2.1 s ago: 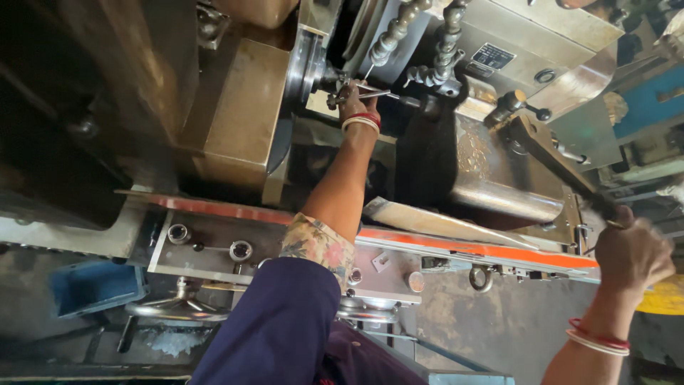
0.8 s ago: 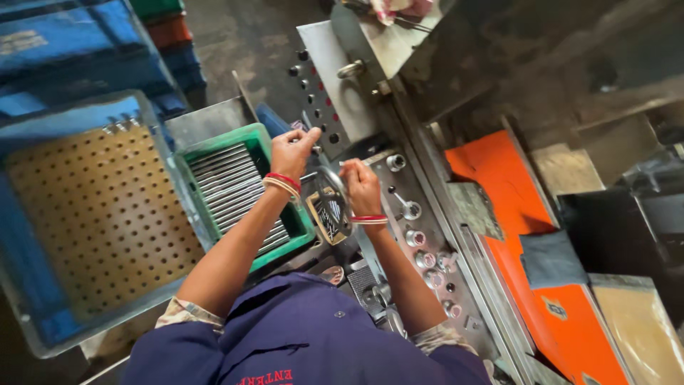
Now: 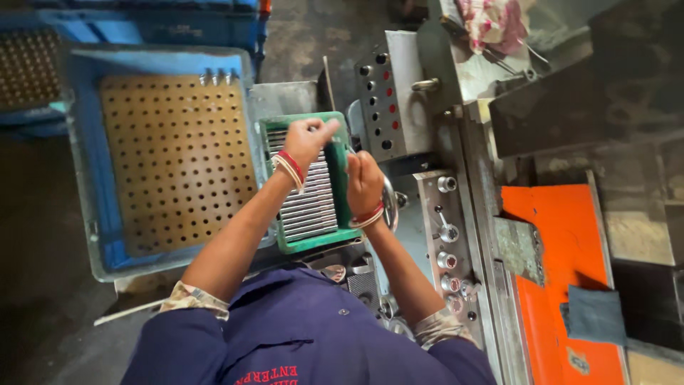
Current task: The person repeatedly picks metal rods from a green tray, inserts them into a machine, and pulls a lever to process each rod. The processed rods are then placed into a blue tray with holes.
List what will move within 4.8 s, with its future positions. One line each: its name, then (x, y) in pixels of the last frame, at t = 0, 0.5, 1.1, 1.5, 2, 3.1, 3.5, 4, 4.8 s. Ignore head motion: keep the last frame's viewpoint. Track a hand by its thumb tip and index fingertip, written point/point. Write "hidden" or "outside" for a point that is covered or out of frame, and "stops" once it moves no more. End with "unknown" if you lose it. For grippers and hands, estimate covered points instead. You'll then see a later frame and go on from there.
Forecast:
steel rod: (313, 128) (151, 136) (202, 117) (207, 77) hidden hidden hidden hidden hidden
steel rod: hidden hidden hidden (316, 178) (287, 140) (398, 185) (365, 224) (387, 185) (256, 183)
small metal drive clamp: (352, 153) (305, 148) hidden hidden hidden (415, 207) (410, 204) (403, 205) (259, 155)
left hand: (334, 124)/(328, 140) (138, 126)/(146, 134) (201, 107)/(193, 116) (208, 60)/(201, 64) (264, 112)/(261, 132) (422, 180)/(409, 176) (407, 179)/(398, 195) (413, 184)/(396, 202) (258, 138)/(261, 139)
right hand: (343, 158)/(346, 164) (300, 153)/(302, 148) (282, 163)/(287, 160) (314, 184)/(318, 179) (304, 160)/(304, 161) (423, 216)/(418, 221) (426, 227)/(429, 220) (411, 227)/(414, 252) (431, 343)/(426, 341)

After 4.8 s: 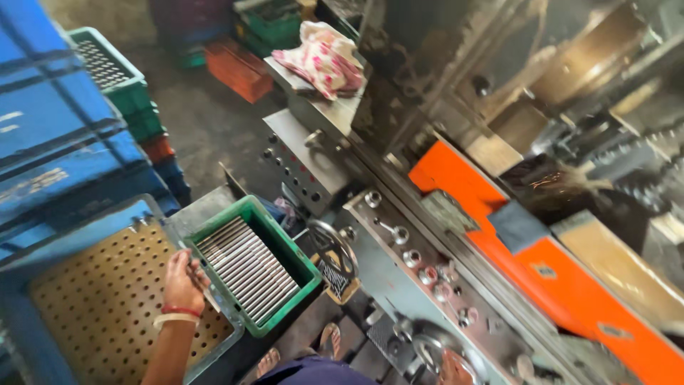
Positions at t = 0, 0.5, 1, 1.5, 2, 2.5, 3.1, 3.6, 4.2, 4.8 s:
steel rod: hidden hidden hidden hidden hidden hidden (576, 186) (580, 195) (573, 191) (564, 193)
steel rod: (203, 289) (329, 211) (534, 174) hidden hidden hidden (556, 217) (556, 216) (555, 215) (565, 218)
small metal drive clamp: (193, 264) (359, 207) (562, 137) hidden hidden hidden hidden hidden hidden hidden
left hand: (185, 251)/(189, 250) (350, 168)/(351, 174) (570, 145)/(566, 147) (562, 204)/(557, 205) (554, 230)/(550, 230) (554, 227)/(551, 227) (586, 175)/(584, 184) (579, 167)/(577, 180) (568, 167)/(575, 181) (563, 167)/(567, 175)
right hand: (441, 336)/(437, 338) outside outside outside outside outside outside outside outside outside

